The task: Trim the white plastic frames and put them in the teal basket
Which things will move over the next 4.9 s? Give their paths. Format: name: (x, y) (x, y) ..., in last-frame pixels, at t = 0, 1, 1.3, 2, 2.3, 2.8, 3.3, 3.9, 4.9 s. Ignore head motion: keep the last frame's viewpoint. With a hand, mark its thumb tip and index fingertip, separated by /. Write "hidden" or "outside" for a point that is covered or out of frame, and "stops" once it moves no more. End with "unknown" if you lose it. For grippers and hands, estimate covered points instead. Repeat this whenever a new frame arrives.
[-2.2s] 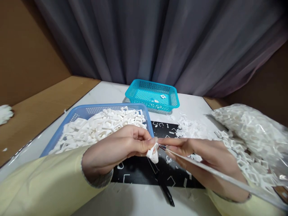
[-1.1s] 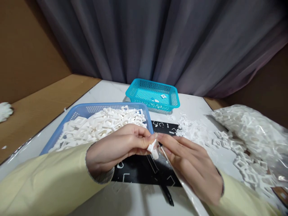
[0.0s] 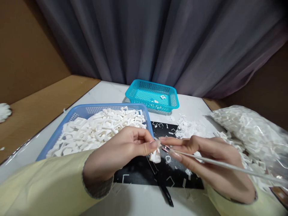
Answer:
white plastic frame: (156, 153) (153, 151) (157, 164) (155, 154) (155, 154) (155, 153) (155, 156) (156, 149) (163, 150)
white-handled craft knife: (218, 163) (176, 191) (185, 174) (216, 166) (216, 168) (218, 161) (218, 165) (218, 164) (227, 152)
left hand: (160, 145)/(155, 152) (157, 144)/(153, 148) (163, 155)/(158, 157) (159, 149)/(153, 150) (159, 149)/(155, 151) (158, 147)/(154, 150) (160, 148)/(155, 152) (163, 134)/(163, 149) (163, 144)/(165, 148)
right hand: (176, 157)/(190, 168) (168, 163)/(161, 164) (172, 148)/(162, 146) (173, 156)/(182, 164) (172, 158)/(183, 165) (174, 156)/(185, 166) (173, 159)/(171, 159) (172, 156)/(172, 157) (180, 152)/(186, 159)

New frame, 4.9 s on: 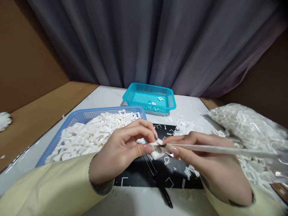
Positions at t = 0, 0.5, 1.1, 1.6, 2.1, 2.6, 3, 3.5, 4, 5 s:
white plastic frame: (156, 150) (154, 147) (153, 135) (150, 136) (148, 136) (152, 139) (154, 143) stops
white-handled craft knife: (214, 149) (187, 134) (196, 143) (186, 167) (190, 154) (214, 153) (210, 156) (204, 154) (195, 165) (206, 149)
left hand: (156, 145)/(158, 148) (155, 143)/(154, 143) (152, 132)/(152, 133) (151, 131)/(151, 133) (149, 128)/(154, 126) (151, 134)/(152, 135) (155, 137)/(157, 138) (155, 137)/(157, 140) (155, 140)/(154, 144) (154, 135)/(157, 142)
right hand: (172, 152)/(177, 158) (167, 142)/(174, 147) (165, 138)/(170, 144) (163, 146)/(160, 148) (161, 142)/(168, 152) (173, 145)/(176, 146) (169, 145)/(171, 151) (166, 144)/(170, 150) (163, 145)/(163, 149) (166, 141)/(175, 150)

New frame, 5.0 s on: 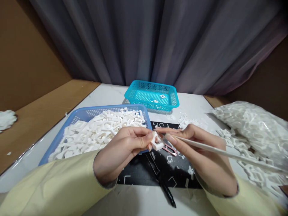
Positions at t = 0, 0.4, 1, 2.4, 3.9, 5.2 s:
white-handled craft knife: (216, 151) (215, 152) (211, 159) (212, 149) (213, 139) (213, 148)
right hand: (170, 140)/(181, 150) (169, 143)/(180, 151) (168, 145)/(175, 154) (172, 140)/(177, 150) (178, 140)/(178, 131) (173, 141)/(177, 151)

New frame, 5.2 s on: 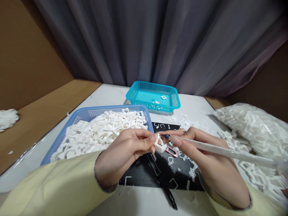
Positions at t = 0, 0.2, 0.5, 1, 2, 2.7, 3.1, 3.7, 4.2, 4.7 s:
white-handled craft knife: (216, 150) (216, 150) (216, 149) (216, 150) (217, 157) (205, 174) (207, 168) (223, 162) (222, 165) (220, 166)
left hand: (160, 136)/(159, 144) (160, 135)/(159, 143) (160, 137)/(159, 145) (160, 136)/(160, 141) (163, 141)/(160, 141) (163, 140)/(161, 139) (162, 141)/(161, 144) (162, 140)/(162, 140) (161, 140)/(163, 140) (160, 141)/(162, 142)
right hand: (176, 142)/(180, 152) (176, 143)/(180, 153) (176, 141)/(179, 151) (176, 142)/(178, 150) (176, 145)/(180, 157) (173, 150)/(174, 159) (176, 142)/(177, 148) (179, 151)/(174, 155) stops

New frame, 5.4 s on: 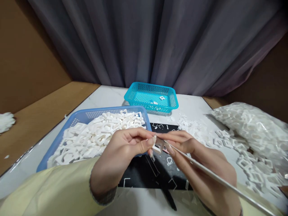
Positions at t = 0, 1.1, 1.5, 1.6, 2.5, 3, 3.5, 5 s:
white plastic frame: (156, 145) (156, 145) (156, 142) (157, 143) (162, 159) (161, 154) (163, 157) (165, 163)
white-handled craft knife: (207, 171) (207, 172) (227, 157) (221, 153) (180, 172) stops
metal thread snips: (166, 150) (166, 150) (166, 150) (166, 150) (174, 141) (192, 161) (186, 160) (185, 163)
left hand: (159, 140)/(157, 142) (160, 141)/(158, 143) (157, 138)/(159, 140) (156, 138)/(157, 140) (159, 152)/(163, 157) (157, 148)/(163, 152) (159, 152)/(165, 156) (161, 156)/(168, 162)
right hand: (173, 152)/(171, 162) (172, 152)/(171, 161) (187, 135)/(183, 132) (184, 137)/(179, 128) (171, 138)/(169, 135) (189, 169)/(188, 161) (184, 168)/(183, 166) (186, 171)/(186, 165)

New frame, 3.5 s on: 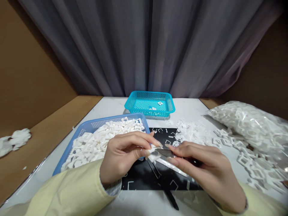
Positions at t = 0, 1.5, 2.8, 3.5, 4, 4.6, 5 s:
white plastic frame: (154, 153) (155, 158) (154, 153) (155, 155) (155, 154) (154, 150) (160, 155)
metal thread snips: (172, 154) (172, 157) (173, 153) (172, 154) (173, 154) (167, 143) (169, 145)
left hand: (152, 150)/(155, 152) (153, 153)/(157, 156) (152, 147)/(153, 150) (154, 149)/(156, 152) (155, 150)/(156, 154) (154, 147)/(155, 148) (158, 151)/(162, 155)
right hand: (173, 162)/(172, 160) (175, 165)/(173, 158) (177, 161)/(172, 152) (176, 163)/(172, 155) (177, 163)/(172, 156) (167, 141)/(167, 136) (173, 158)/(169, 157)

